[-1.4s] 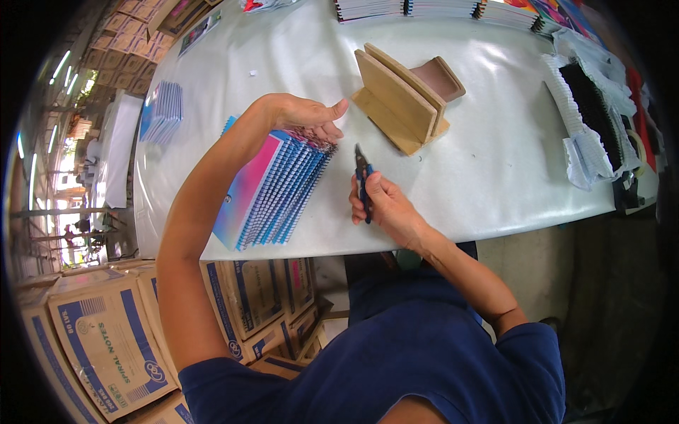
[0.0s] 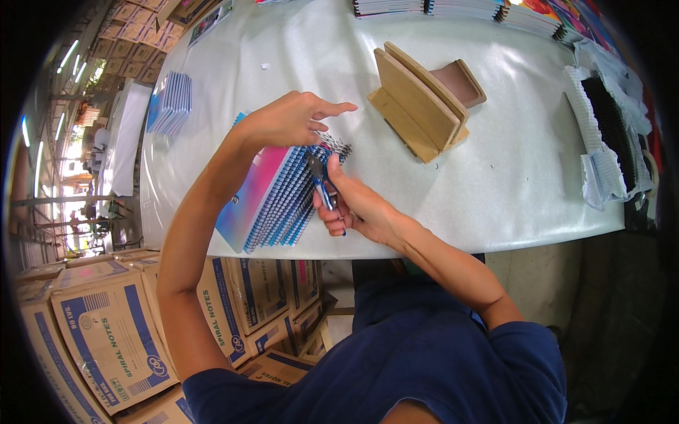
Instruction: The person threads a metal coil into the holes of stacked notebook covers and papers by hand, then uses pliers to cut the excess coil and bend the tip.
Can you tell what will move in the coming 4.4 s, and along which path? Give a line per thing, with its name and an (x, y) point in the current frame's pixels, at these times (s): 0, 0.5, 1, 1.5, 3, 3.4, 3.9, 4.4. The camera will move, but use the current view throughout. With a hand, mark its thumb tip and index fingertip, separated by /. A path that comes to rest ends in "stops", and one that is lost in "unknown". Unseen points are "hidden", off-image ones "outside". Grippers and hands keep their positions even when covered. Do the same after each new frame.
blue-handled cutting pliers: (324, 185) (325, 187) (333, 191) (336, 195) (345, 187) (347, 192) (351, 191) (349, 186)
left hand: (316, 140)/(354, 106) (316, 138)/(359, 105) (327, 143)/(364, 121) (324, 147)/(365, 130) (333, 152)/(361, 132) (333, 148)/(361, 131) (335, 149)/(361, 130) (336, 146)/(358, 125)
right hand: (334, 151)/(319, 204) (338, 155)/(317, 206) (346, 159)/(323, 209) (350, 166)/(325, 213) (356, 159)/(338, 204) (358, 159)/(338, 205) (361, 161)/(337, 205) (355, 154)/(340, 196)

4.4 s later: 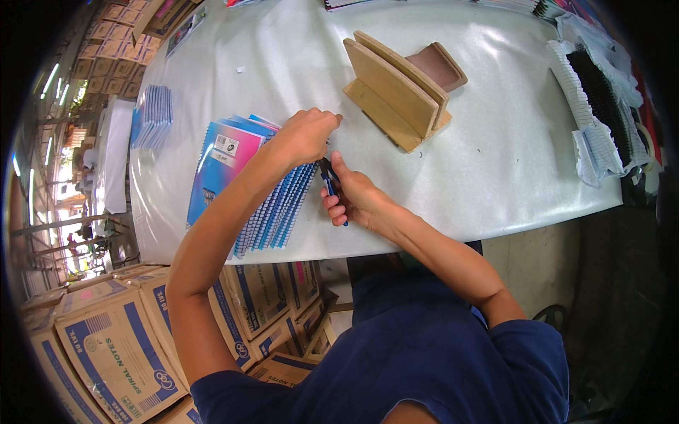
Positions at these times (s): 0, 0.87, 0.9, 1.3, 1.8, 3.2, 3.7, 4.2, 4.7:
blue-handled cutting pliers: (332, 183) (359, 197) (366, 200) (497, 136) (497, 136) (497, 136) (497, 136) (491, 138) (485, 140)
slotted wooden stand: (396, 92) (396, 92) (396, 92) (396, 92) (327, 61) (356, 58) stops
bunch of black coil offcuts: hidden hidden hidden (349, 148) (329, 161) hidden hidden hidden hidden
left hand: (316, 144)/(336, 120) (328, 150)/(346, 122) (331, 151)/(349, 123) (349, 154)/(356, 115) (279, 172)/(256, 137) (283, 262)/(267, 240) (331, 237)/(336, 215) (288, 279)/(248, 282) (290, 226)/(252, 232)
right hand: (335, 150)/(324, 195) (351, 166)/(361, 211) (360, 175)/(378, 215) (467, 137)/(499, 112) (322, 118)/(307, 100) (365, 160)/(367, 153) unknown

